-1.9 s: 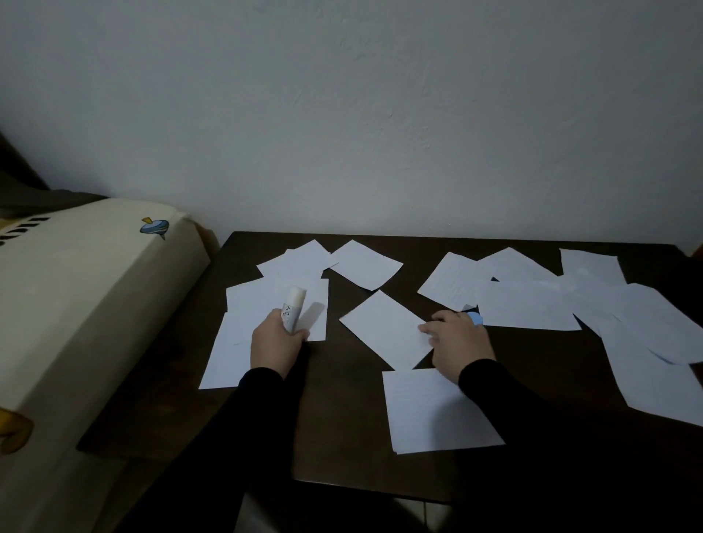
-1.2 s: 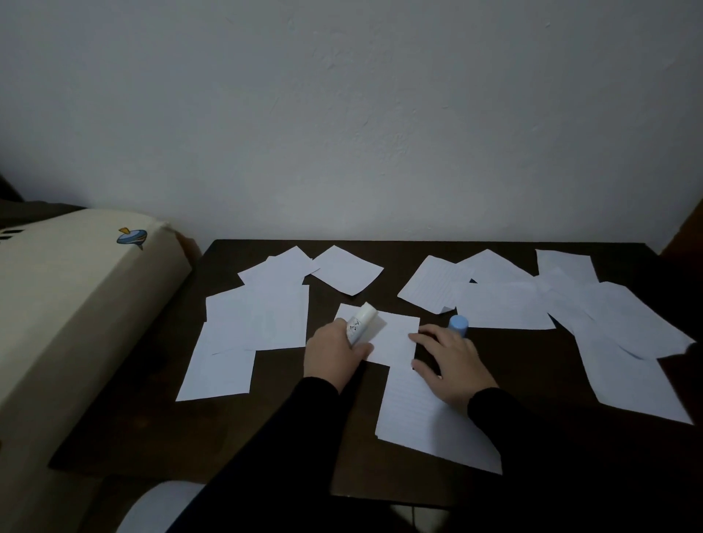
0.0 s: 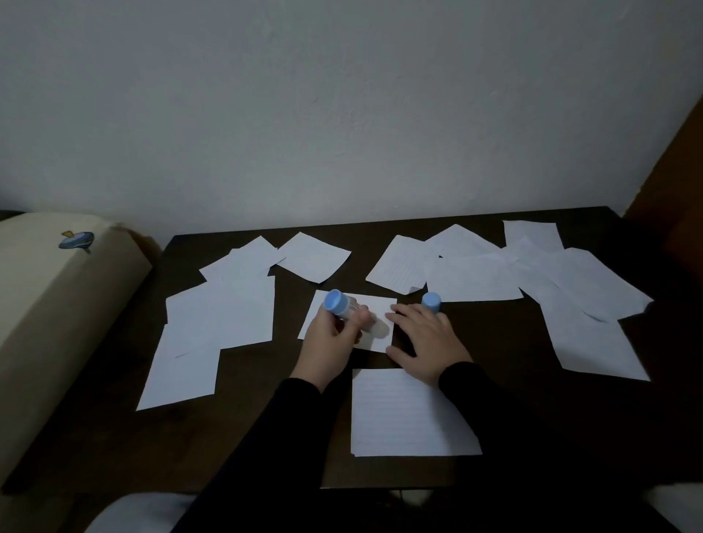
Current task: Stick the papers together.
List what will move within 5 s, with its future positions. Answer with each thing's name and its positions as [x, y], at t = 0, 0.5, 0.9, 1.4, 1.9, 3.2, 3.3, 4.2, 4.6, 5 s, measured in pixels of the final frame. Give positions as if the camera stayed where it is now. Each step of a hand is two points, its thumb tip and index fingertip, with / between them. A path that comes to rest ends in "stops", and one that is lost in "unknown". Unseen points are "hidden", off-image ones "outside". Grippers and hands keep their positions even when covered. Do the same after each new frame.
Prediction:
white and blue glue stick: [356, 313] [376, 315] [364, 313] [358, 308] [311, 297] [372, 285] [371, 285] [256, 315] [265, 313] [288, 308]
plain white paper sheet: [347, 322] [347, 321] [347, 315] [348, 316] [354, 315] [353, 341] [353, 341] [355, 337] [355, 332] [358, 316]
left hand: [368, 310]/[356, 302] [390, 324]/[379, 303] [378, 322]/[368, 296] [372, 317]/[365, 292] [325, 305]/[314, 280] [384, 301]/[377, 273] [381, 302]/[375, 274] [271, 307]/[235, 311] [279, 307]/[251, 307] [306, 308]/[278, 296]

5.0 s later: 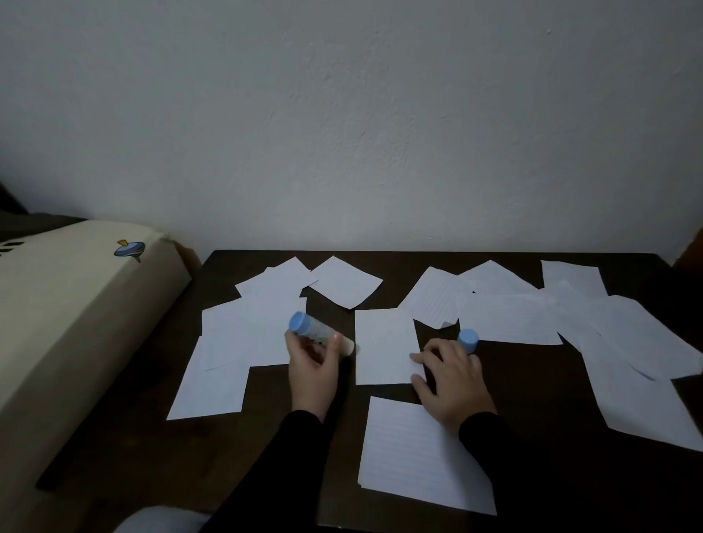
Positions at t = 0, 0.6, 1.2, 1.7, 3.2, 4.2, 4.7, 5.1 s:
white and blue glue stick: [321, 333] [401, 351] [354, 352] [350, 314] [330, 304] [319, 321] stops
plain white paper sheet: [388, 346] [380, 345] [386, 352] [387, 357] [387, 350] [392, 354] [418, 352] [410, 364]
left hand: [338, 334]/[311, 320] [416, 365]/[406, 335] [369, 366]/[357, 332] [370, 319]/[344, 300] [338, 301]/[329, 282] [349, 348]/[333, 334] [386, 360]/[372, 330] [381, 363]/[372, 331]
right hand: [414, 370]/[411, 353] [412, 369]/[406, 361] [416, 375]/[403, 359] [412, 365]/[409, 340] [403, 370]/[411, 337] [411, 369]/[412, 352] [482, 316]/[481, 309] [482, 323]/[509, 312]

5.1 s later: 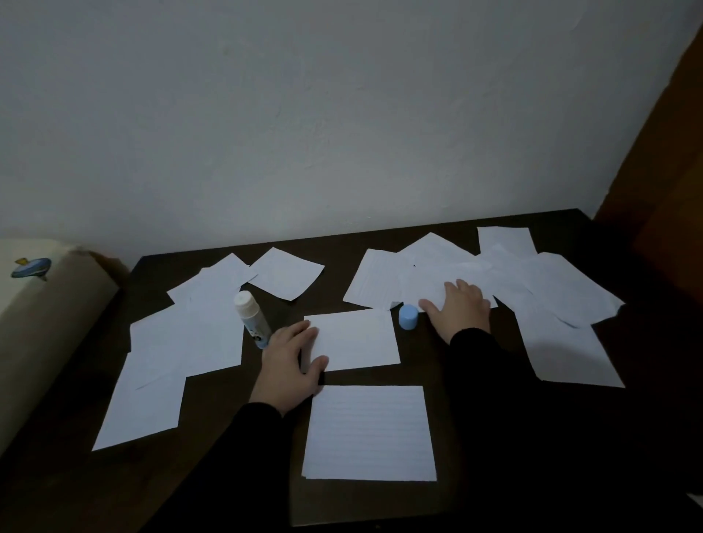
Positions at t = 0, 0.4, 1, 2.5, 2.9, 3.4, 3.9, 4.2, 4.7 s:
lined white paper sheet: [448, 286] [440, 271] [318, 326] [343, 344] [343, 342] [342, 343] [342, 342] [336, 342] [336, 343]
left hand: [325, 352]/[315, 320] [321, 355]/[311, 324] [309, 340]/[311, 340] [303, 345]/[310, 339] [304, 344]/[310, 337] [306, 353]/[311, 344] [326, 345]/[322, 324] [325, 345]/[334, 316] [341, 340]/[329, 314]
right hand: [423, 296]/[449, 281] [434, 284]/[450, 272] [318, 342]/[328, 308] [381, 345]/[381, 322] [382, 342]/[381, 323] [375, 346]/[376, 343] [363, 327]/[370, 304] [349, 341]/[343, 316] [347, 345]/[339, 312]

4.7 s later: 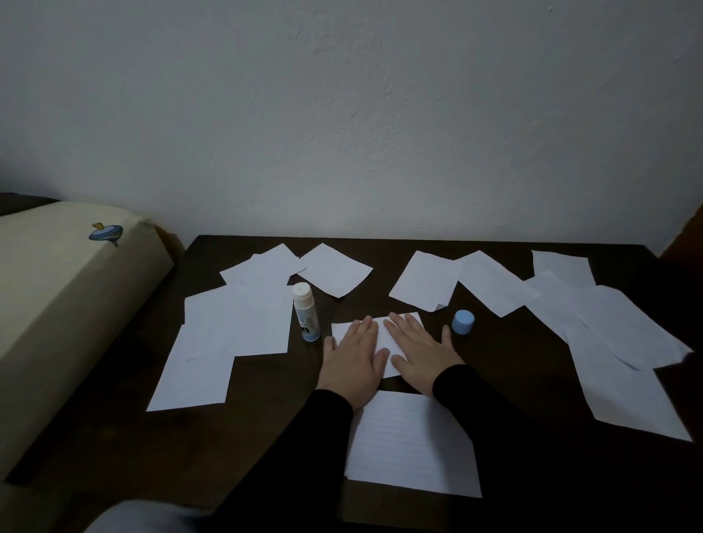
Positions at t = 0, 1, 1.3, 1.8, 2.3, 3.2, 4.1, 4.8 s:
white and blue glue stick: [306, 312] [306, 312] [306, 312] [299, 303] [291, 329] [287, 339] [240, 325] [330, 337]
lined white paper sheet: [381, 346] [383, 351] [381, 353] [379, 352] [380, 351] [383, 430] stops
plain white paper sheet: [255, 320] [255, 320] [255, 320] [255, 320] [275, 321] [286, 334] [299, 338] [349, 329]
left hand: [387, 344]/[376, 317] [369, 364]/[354, 327] [358, 358]/[349, 338] [314, 311]/[297, 311] [306, 345]/[284, 334] [310, 359]/[287, 343] [254, 337]/[243, 335] [360, 360]/[320, 349]
right hand: [392, 350]/[386, 316] [405, 361]/[415, 326] [407, 354]/[418, 324] [389, 346]/[414, 315] [397, 329]/[405, 315] [383, 423]/[384, 374] [313, 343]/[309, 314] [379, 335]/[372, 321]

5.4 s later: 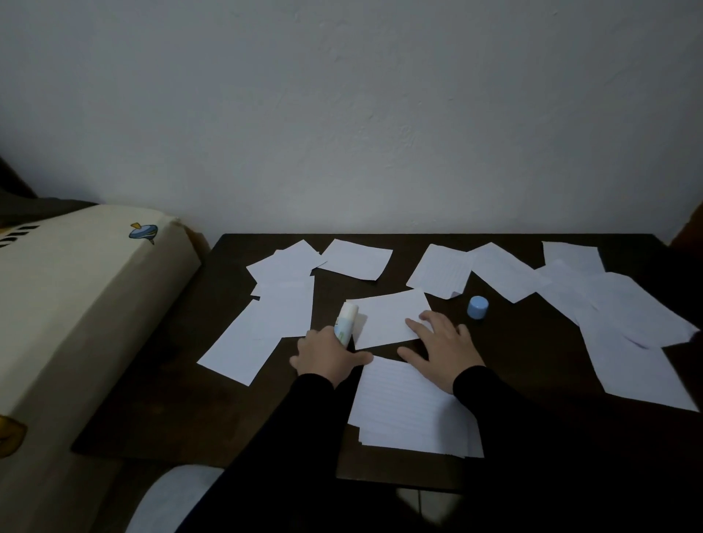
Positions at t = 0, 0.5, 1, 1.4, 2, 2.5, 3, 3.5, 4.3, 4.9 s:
white and blue glue stick: [344, 326] [357, 301] [391, 300] [418, 311] [399, 309] [357, 299] [350, 280] [428, 281] [379, 270] [328, 297]
plain white paper sheet: [390, 318] [398, 326] [404, 320] [399, 317] [401, 317] [400, 318] [400, 318] [397, 320] [402, 323] [397, 319]
left hand: [373, 349]/[334, 337] [370, 317]/[355, 300] [404, 297]/[397, 290] [427, 323]/[420, 301] [406, 323]/[402, 296] [365, 313]/[360, 292] [372, 291]/[348, 272] [434, 295]/[430, 280] [384, 287]/[378, 272] [343, 293]/[319, 290]
right hand: [399, 344]/[408, 315] [438, 330]/[423, 312] [432, 341]/[427, 317] [428, 347]/[427, 320] [427, 346]/[429, 321] [429, 346]/[428, 320] [425, 345]/[426, 323] [425, 343]/[430, 327] [424, 345]/[427, 324] [433, 333]/[427, 306]

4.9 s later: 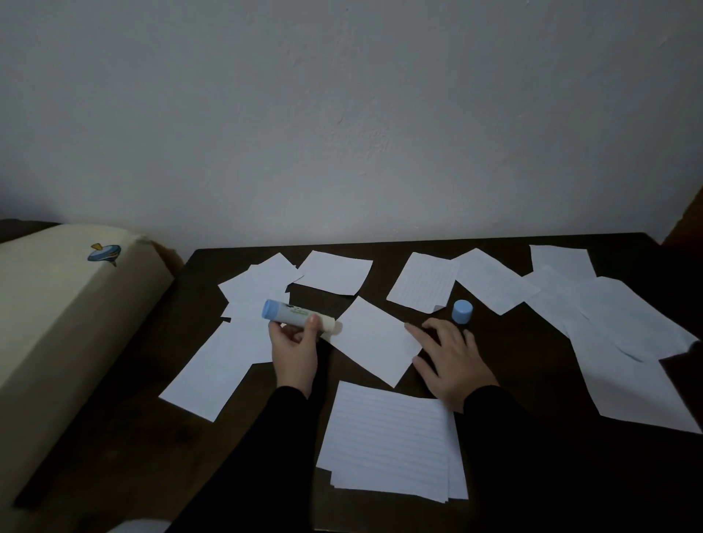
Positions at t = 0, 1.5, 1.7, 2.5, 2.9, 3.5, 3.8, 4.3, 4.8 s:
white and blue glue stick: [300, 318] [364, 333] [337, 329] [339, 286] [378, 285] [344, 282] [295, 282] [297, 301] [300, 310]
plain white paper sheet: [373, 341] [388, 333] [386, 333] [361, 348] [362, 349] [361, 348] [359, 346] [366, 345] [374, 336]
left hand: [315, 313]/[291, 310] [373, 350]/[366, 320] [356, 344]/[343, 321] [356, 297]/[339, 280] [388, 300]/[379, 281] [355, 297]/[342, 278] [303, 277]/[272, 258] [302, 297]/[295, 297] [311, 317]/[283, 309]
right hand: [414, 352]/[407, 322] [410, 360]/[402, 333] [410, 360]/[403, 333] [383, 338]/[386, 312] [387, 342]/[386, 312] [387, 343]/[387, 314] [388, 343]/[389, 317] [392, 348]/[392, 318] [389, 346]/[403, 320]

